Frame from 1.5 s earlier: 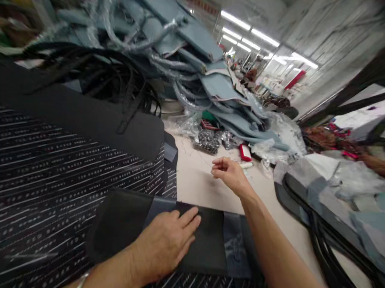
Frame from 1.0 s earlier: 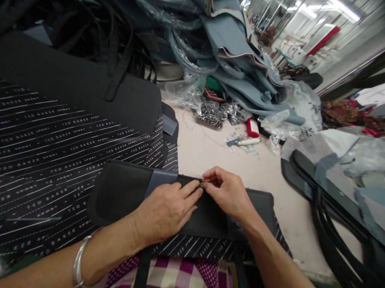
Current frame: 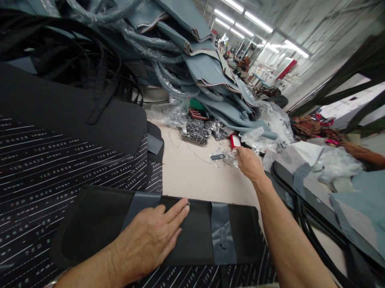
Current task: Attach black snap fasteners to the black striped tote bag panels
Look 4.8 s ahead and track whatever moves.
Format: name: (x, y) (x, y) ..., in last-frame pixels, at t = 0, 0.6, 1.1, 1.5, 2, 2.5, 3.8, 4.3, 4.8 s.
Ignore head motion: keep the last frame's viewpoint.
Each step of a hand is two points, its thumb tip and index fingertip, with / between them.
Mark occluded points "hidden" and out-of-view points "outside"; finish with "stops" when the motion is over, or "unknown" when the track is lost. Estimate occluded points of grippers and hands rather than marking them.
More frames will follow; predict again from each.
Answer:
black striped tote bag panel: (174, 234) (174, 234) (174, 234) (174, 234) (167, 242) (171, 244) outside outside (377, 236)
white-handled hand tool: (236, 153) (213, 207) (207, 202) (203, 208) (168, 186) (186, 192) (240, 188) stops
small metal washer: (188, 203) (188, 203) hidden hidden hidden hidden (207, 216) hidden hidden
left hand: (175, 227)/(188, 211) (177, 230)/(189, 212) (177, 231)/(188, 213) (176, 228)/(183, 218) (176, 225)/(180, 218) (178, 232)/(181, 222) unknown
right hand: (236, 155)/(235, 152) (245, 182)/(238, 204) (228, 178)/(231, 197) (186, 202)/(196, 227) (145, 180)/(159, 202) (157, 189)/(172, 210) outside outside (337, 242)/(330, 230)

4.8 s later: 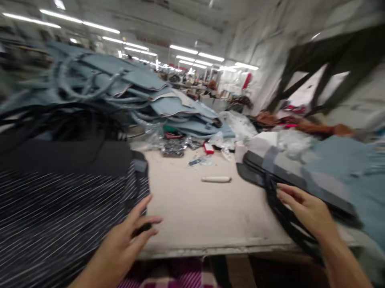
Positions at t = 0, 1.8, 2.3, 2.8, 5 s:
black striped tote bag panel: (54, 172) (54, 172) (44, 175) (112, 201) (116, 247)
left hand: (149, 224)/(152, 197) (45, 167)/(59, 147) (49, 157)/(52, 146) (123, 177)/(118, 178) (142, 219)/(143, 222)

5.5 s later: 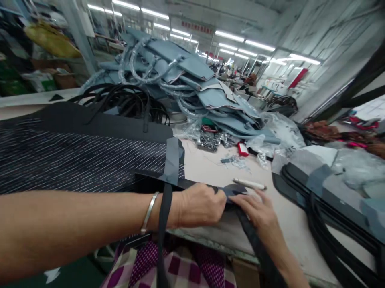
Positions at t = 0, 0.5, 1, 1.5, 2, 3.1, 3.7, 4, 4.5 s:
black striped tote bag panel: (196, 196) (193, 199) (188, 197) (190, 201) stops
white-handled hand tool: (249, 184) (249, 184) (249, 184) (249, 184) (249, 184) (249, 184) (249, 184) (248, 183) (238, 174)
right hand: (243, 207)/(233, 197) (237, 228)/(220, 214) (241, 202)/(233, 196) (224, 163)/(220, 159) (221, 162)/(216, 160) (202, 181)/(195, 180) (210, 178)/(202, 175) (251, 186)/(250, 182) (241, 172)/(244, 168)

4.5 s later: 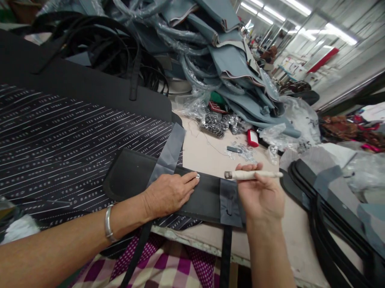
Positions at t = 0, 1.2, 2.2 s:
white-handled hand tool: (253, 174) (214, 170) (217, 151)
left hand: (191, 190)/(199, 182) (190, 190)/(197, 182) (189, 191)/(190, 186)
right hand: (259, 173)/(263, 167) (200, 157)/(206, 175) (196, 141)/(203, 161)

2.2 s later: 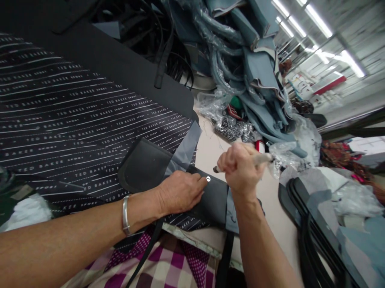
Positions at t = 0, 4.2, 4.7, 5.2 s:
black striped tote bag panel: (102, 76) (101, 79) (225, 93) (188, 206)
white-handled hand tool: (248, 162) hidden (272, 201) (272, 201)
left hand: (201, 191)/(201, 187) (119, 45)/(121, 37) (279, 18)/outside (236, 198)/(234, 186)

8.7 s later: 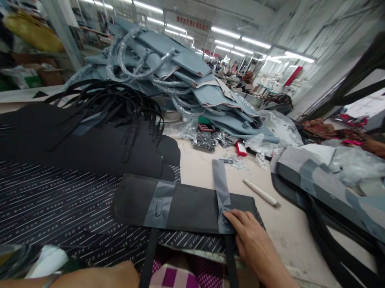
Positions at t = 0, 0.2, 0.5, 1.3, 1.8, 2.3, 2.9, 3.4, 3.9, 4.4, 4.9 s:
right hand: (244, 232)/(225, 215) (248, 240)/(224, 216) (241, 225)/(227, 215) (229, 169)/(223, 165) (229, 170)/(224, 165) unknown

